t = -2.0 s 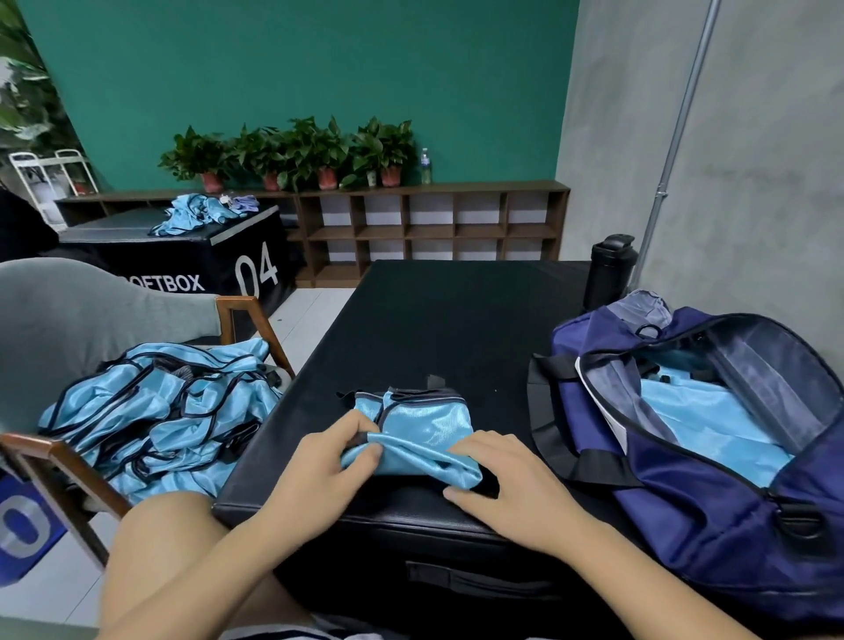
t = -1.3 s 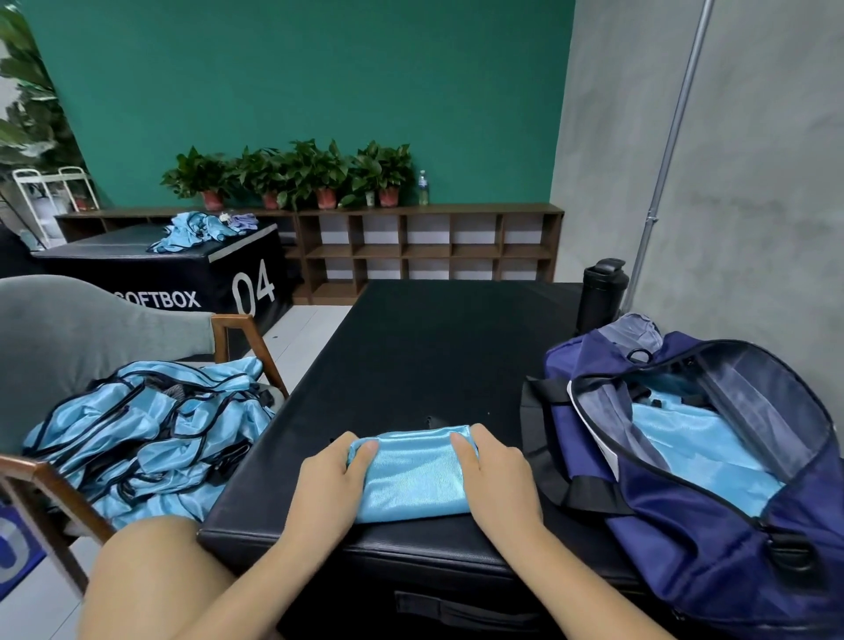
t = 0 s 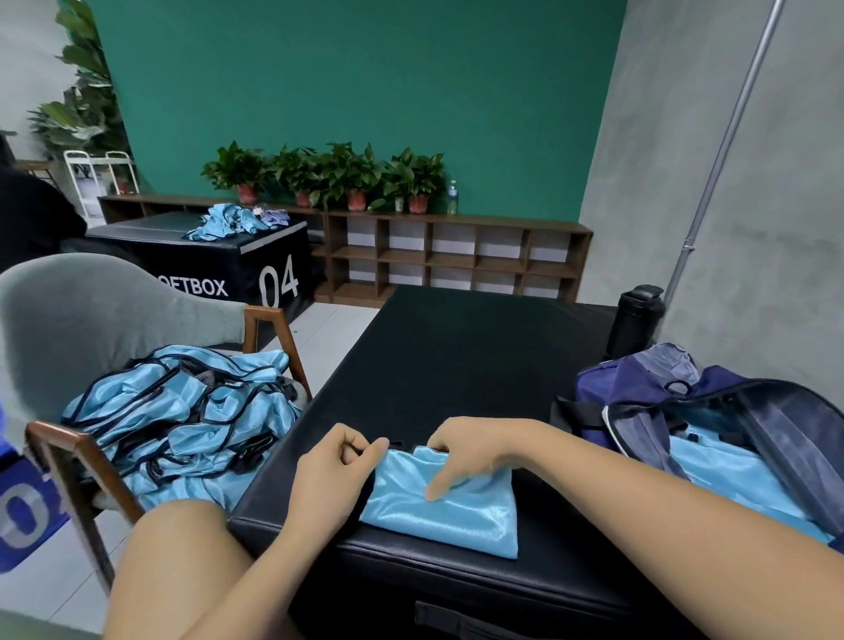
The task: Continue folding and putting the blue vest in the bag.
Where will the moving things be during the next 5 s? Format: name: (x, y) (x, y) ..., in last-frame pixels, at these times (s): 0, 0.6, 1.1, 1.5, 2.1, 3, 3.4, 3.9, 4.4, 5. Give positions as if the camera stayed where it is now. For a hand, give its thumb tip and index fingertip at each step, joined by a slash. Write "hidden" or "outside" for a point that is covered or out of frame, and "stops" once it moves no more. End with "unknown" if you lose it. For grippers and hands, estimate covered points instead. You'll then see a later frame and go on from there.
light blue vest with black trim: (442, 504) (655, 378) (804, 430) (790, 462) (790, 459) (748, 435) (753, 432) (775, 453) (732, 423) (732, 423)
navy purple duffel bag: (719, 462) (719, 462) (719, 462) (719, 462) (760, 529) (760, 513) (750, 515) (740, 524) (618, 431) (618, 431)
left hand: (386, 441)/(365, 459) (491, 393)/(481, 409) (678, 421)/(683, 413) (733, 475)/(724, 476) (750, 487)/(771, 461) (728, 472)/(749, 414) (718, 456)/(745, 410) (747, 456)/(739, 415) (455, 402)/(456, 392) (213, 402)/(212, 389)
right hand: (427, 497)/(445, 472) (625, 359)/(620, 359) (740, 410)/(746, 403) (739, 442)/(738, 428) (764, 404)/(761, 380) (820, 342)/(831, 358) (843, 357)/outside (817, 371)/(821, 360) (527, 379)/(527, 365) (374, 441)/(377, 419)

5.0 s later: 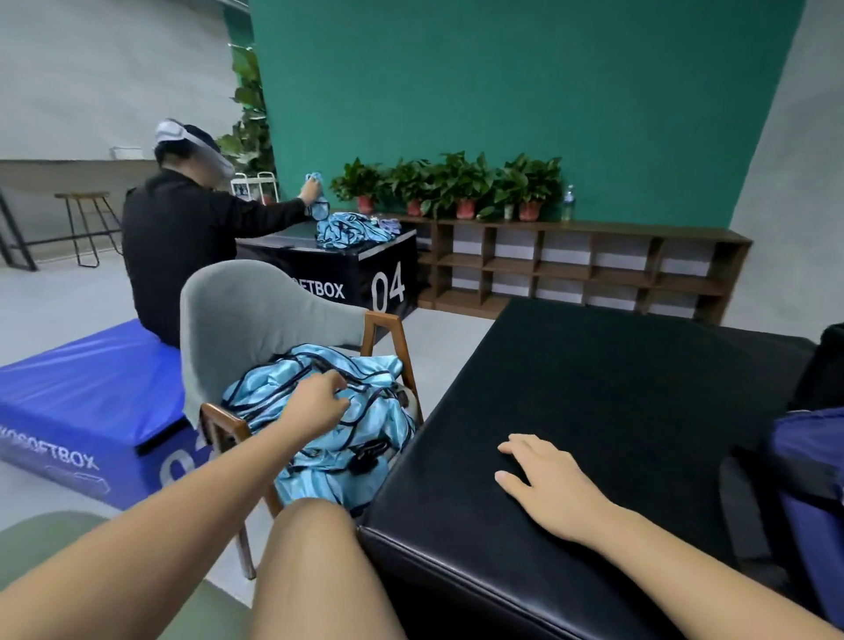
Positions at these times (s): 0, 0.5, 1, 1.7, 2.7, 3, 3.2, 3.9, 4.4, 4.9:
light blue vest with black trim: hidden (316, 396) (307, 393) (282, 324) (465, 328) (492, 319) (523, 333) (611, 333) (633, 323) (707, 341)
left hand: (342, 404)/(341, 391) (296, 393)/(285, 373) (277, 389)/(280, 389) (280, 238)/(285, 234) (527, 99)/(534, 105) (558, 103)/(564, 106) (595, 132)/(591, 138) (828, 392)/(793, 335) (693, 393)/(633, 386) (550, 294)/(549, 277)
right hand: (501, 470)/(502, 444) (496, 462)/(493, 437) (497, 462)/(492, 436) (501, 416)/(493, 403) (555, 146)/(552, 182) (651, 99)/(625, 143) (702, 71)/(670, 136) (771, 18)/(761, 76) outside outside

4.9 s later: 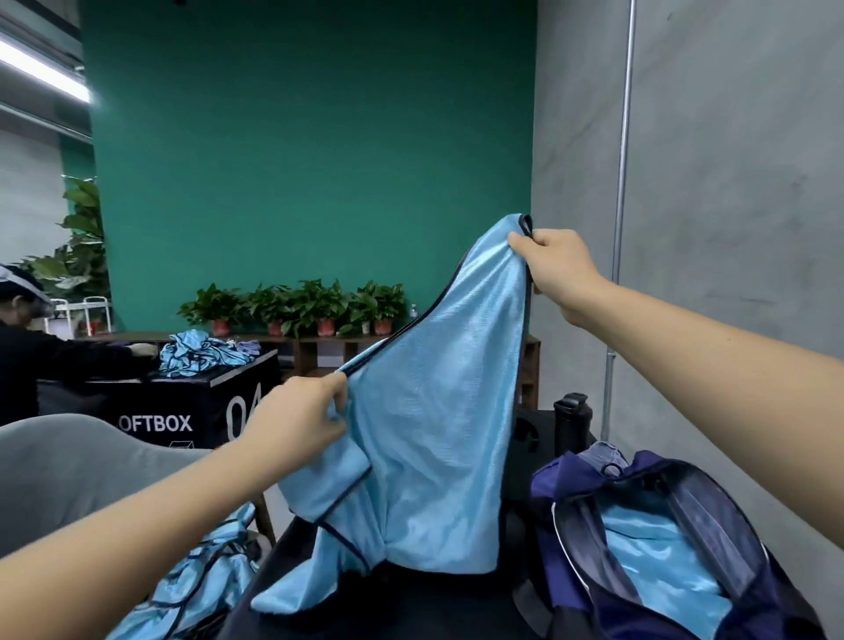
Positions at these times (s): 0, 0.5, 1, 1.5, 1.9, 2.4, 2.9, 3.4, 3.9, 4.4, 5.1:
light blue vest with black trim: (425, 435) (407, 428) (442, 381) (429, 343) (414, 458) (402, 553) (398, 578) (402, 559) (403, 553) (398, 557) (399, 572)
left hand: (340, 416)/(336, 406) (291, 319)/(278, 293) (265, 199)/(263, 198) (216, 78)/(204, 41) (278, 265)/(269, 239) (308, 365)/(305, 349) (319, 421)/(318, 410) (326, 430)/(328, 418) (338, 432)/(340, 415) (322, 430)/(327, 412) (281, 593)/(307, 568)
right hand: (512, 233)/(531, 257) (568, 182)/(592, 207) (619, 97)/(623, 151) (655, 41)/(638, 82) (547, 249)/(546, 262) (491, 350)/(500, 360) (475, 413)/(480, 418) (486, 415)/(487, 422) (483, 417)/(481, 423) (483, 424)/(475, 430) (508, 585)/(485, 595)

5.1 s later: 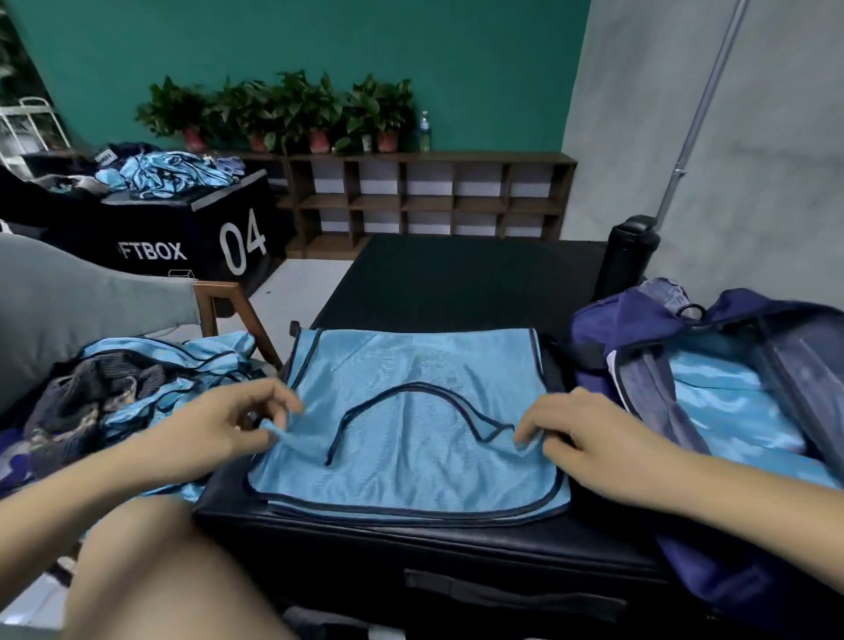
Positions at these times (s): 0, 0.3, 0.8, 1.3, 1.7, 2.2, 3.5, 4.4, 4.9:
light blue vest with black trim: (415, 422) (413, 423) (412, 423) (410, 425) (409, 428) (409, 420) (423, 388) (440, 397) (442, 386)
left hand: (275, 438)/(302, 416) (283, 486)/(295, 468) (331, 482)/(331, 463) (314, 488)/(307, 480) (294, 518)/(299, 494) (256, 474)/(262, 463) (359, 304)/(375, 306) (471, 291)/(466, 297) (443, 316)/(447, 312)
right hand: (552, 441)/(521, 450) (544, 487)/(527, 482) (493, 467)/(515, 464) (487, 496)/(500, 490) (550, 520)/(528, 489) (507, 516)/(500, 509) (505, 465)/(503, 465) stops

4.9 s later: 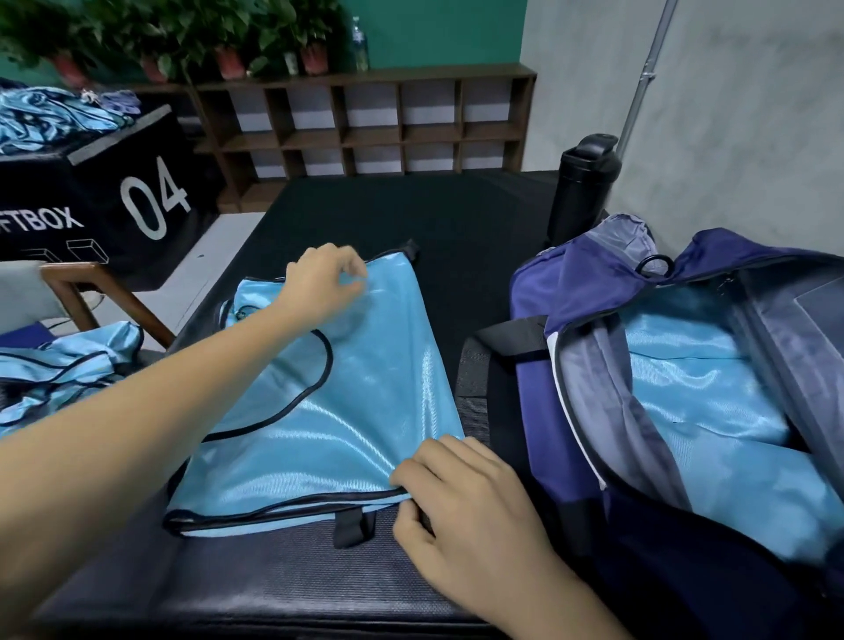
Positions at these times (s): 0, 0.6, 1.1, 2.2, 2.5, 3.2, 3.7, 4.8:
light blue vest with black trim: (330, 399) (310, 395) (303, 412) (288, 412) (306, 405) (294, 406) (305, 408) (295, 351)
left hand: (357, 286)/(360, 281) (244, 490)/(246, 486) (214, 525)/(211, 518) (195, 350)/(191, 359) (215, 336)/(208, 344) (293, 360)/(293, 342) (295, 379)/(296, 348) (277, 393)/(286, 362)
right hand: (414, 500)/(414, 500) (413, 503)/(407, 493) (448, 510)/(448, 492) (396, 330)/(394, 310) (393, 305)/(403, 272) (343, 354)/(329, 320) (338, 349)/(325, 315) (295, 358)/(306, 332)

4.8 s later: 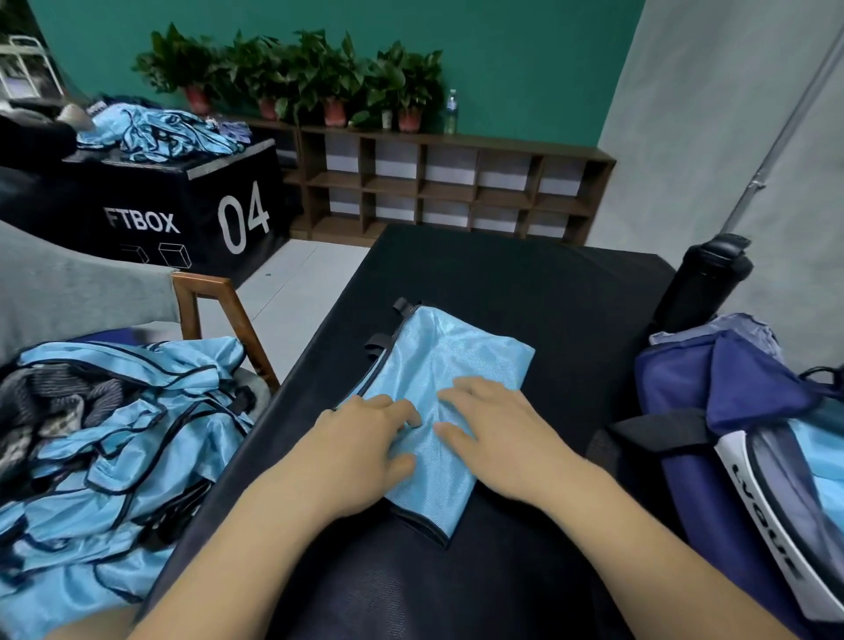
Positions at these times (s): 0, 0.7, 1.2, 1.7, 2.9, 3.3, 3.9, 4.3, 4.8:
light blue vest with black trim: (435, 409) (437, 387) (440, 388) (444, 374) (467, 374) (472, 364) (456, 409) stops
left hand: (417, 452)/(424, 419) (388, 457)/(390, 420) (346, 400)/(356, 392) (405, 408)/(377, 415) (469, 395)/(417, 348) (401, 397)/(405, 370) (394, 380)/(389, 379) (377, 368)/(366, 354) (438, 469)/(421, 440)
right hand: (438, 417)/(439, 389) (412, 484)/(408, 444) (464, 482)/(440, 454) (503, 401)/(505, 404) (513, 356)/(508, 361) (538, 342)/(531, 343) (517, 379)/(537, 391) (528, 389)/(538, 350) (459, 479)/(455, 435)

